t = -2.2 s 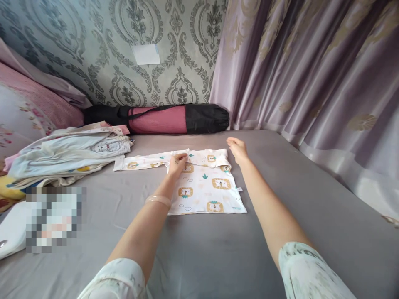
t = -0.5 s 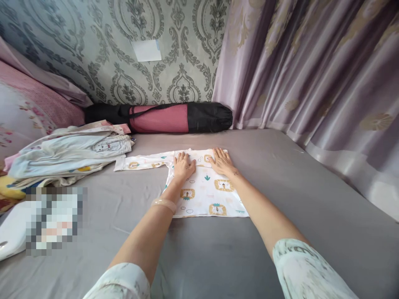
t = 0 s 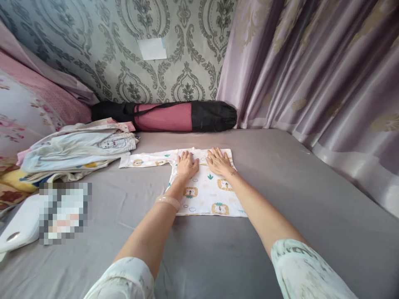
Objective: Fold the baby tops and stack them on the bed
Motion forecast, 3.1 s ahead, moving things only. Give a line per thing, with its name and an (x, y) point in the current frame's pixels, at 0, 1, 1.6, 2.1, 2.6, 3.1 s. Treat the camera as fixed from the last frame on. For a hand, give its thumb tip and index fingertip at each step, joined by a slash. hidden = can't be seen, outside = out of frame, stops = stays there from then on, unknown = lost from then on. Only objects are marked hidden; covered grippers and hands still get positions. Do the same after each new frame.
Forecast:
left hand: (197, 161)/(193, 154) (191, 158)/(190, 153) (203, 159)/(201, 152) (200, 158)/(198, 152) (197, 158)/(193, 151) (194, 158)/(189, 152)
right hand: (207, 159)/(208, 152) (197, 160)/(198, 153) (207, 160)/(205, 153) (210, 158)/(210, 151) (214, 158)/(219, 150) (221, 157)/(226, 151)

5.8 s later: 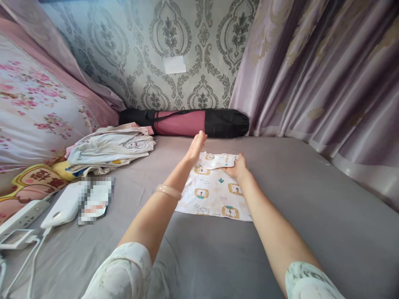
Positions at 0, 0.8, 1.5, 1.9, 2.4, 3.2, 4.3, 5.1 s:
left hand: (201, 133)/(206, 135) (192, 163)/(194, 156) (203, 162)/(199, 155) (204, 162)/(197, 155) (210, 164)/(210, 157) (211, 163)/(211, 156) (210, 163)/(202, 155) (205, 159)/(200, 154)
right hand: (238, 152)/(224, 152) (229, 159)/(231, 151) (234, 166)/(231, 149) (237, 166)/(234, 153) (216, 166)/(213, 158) (216, 164)/(213, 158) (222, 163)/(224, 156) (226, 162)/(229, 156)

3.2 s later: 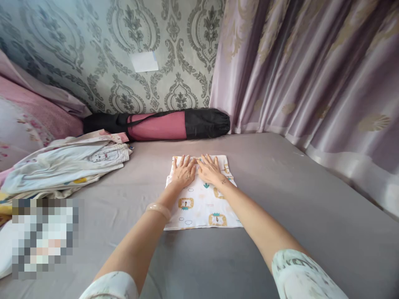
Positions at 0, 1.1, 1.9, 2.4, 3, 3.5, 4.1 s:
left hand: (194, 166)/(195, 159) (194, 167)/(185, 159) (188, 163)/(183, 158) (189, 169)/(187, 160) (190, 184)/(189, 172) (165, 207)/(168, 193) (159, 232)/(165, 226)
right hand: (200, 168)/(197, 160) (206, 166)/(208, 157) (211, 164)/(213, 156) (205, 171)/(202, 163) (209, 183)/(205, 172) (240, 213)/(229, 199) (249, 229)/(239, 229)

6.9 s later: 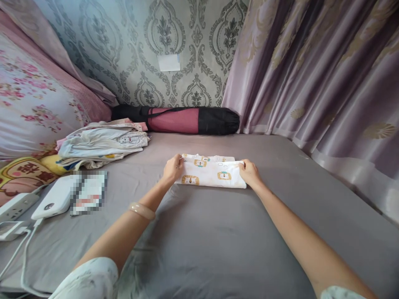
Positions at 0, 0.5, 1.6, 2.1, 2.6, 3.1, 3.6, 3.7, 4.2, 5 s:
left hand: (182, 160)/(184, 160) (186, 154)/(186, 154) (180, 179)/(174, 181) (176, 173)/(174, 175) (206, 166)/(205, 157) (206, 166)/(204, 158) (199, 163)/(191, 156) (197, 163)/(190, 156) (197, 163)/(193, 154) (205, 166)/(202, 158)
right hand: (241, 164)/(238, 165) (238, 158)/(238, 158) (238, 176)/(241, 182) (239, 175)/(242, 181) (209, 166)/(207, 157) (208, 167)/(208, 159) (217, 165)/(223, 158) (220, 165)/(227, 158) (222, 164)/(224, 156) (215, 164)/(217, 157)

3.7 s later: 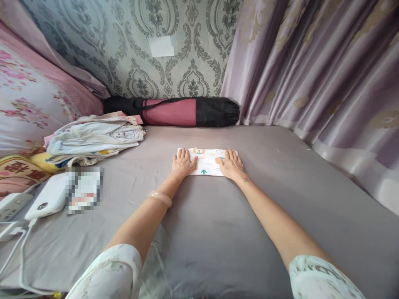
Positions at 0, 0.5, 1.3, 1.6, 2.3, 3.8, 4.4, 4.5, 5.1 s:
left hand: (196, 157)/(188, 150) (195, 157)/(192, 148) (204, 160)/(201, 151) (204, 162)/(200, 152) (208, 160)/(206, 152) (166, 151)/(173, 151) (163, 152)/(171, 151) (163, 152)/(171, 152) (182, 154)/(182, 148)
right hand: (220, 159)/(227, 151) (221, 157)/(224, 149) (214, 157)/(216, 150) unknown

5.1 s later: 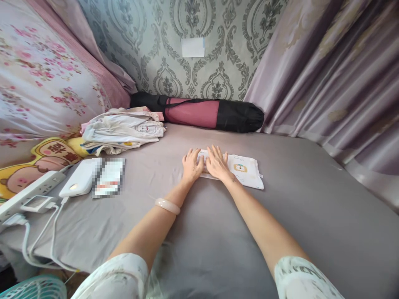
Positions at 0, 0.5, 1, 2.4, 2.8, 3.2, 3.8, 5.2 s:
white lion-print baby top: (227, 169) (226, 168) (226, 168) (226, 168) (225, 168) (225, 168) (225, 169) (232, 144)
left hand: (201, 156)/(201, 150) (210, 164)/(209, 156) (210, 164)/(209, 157) (210, 165)/(207, 156) (212, 161)/(206, 157) (225, 166)/(224, 157) (214, 153)/(215, 155) (208, 130)/(208, 129)
right hand: (208, 158)/(207, 148) (213, 164)/(211, 155) (223, 166)/(223, 157) (244, 168)/(247, 160) (244, 167)/(246, 161) (234, 167)/(230, 159) (240, 160)/(237, 156) (262, 142)/(255, 139)

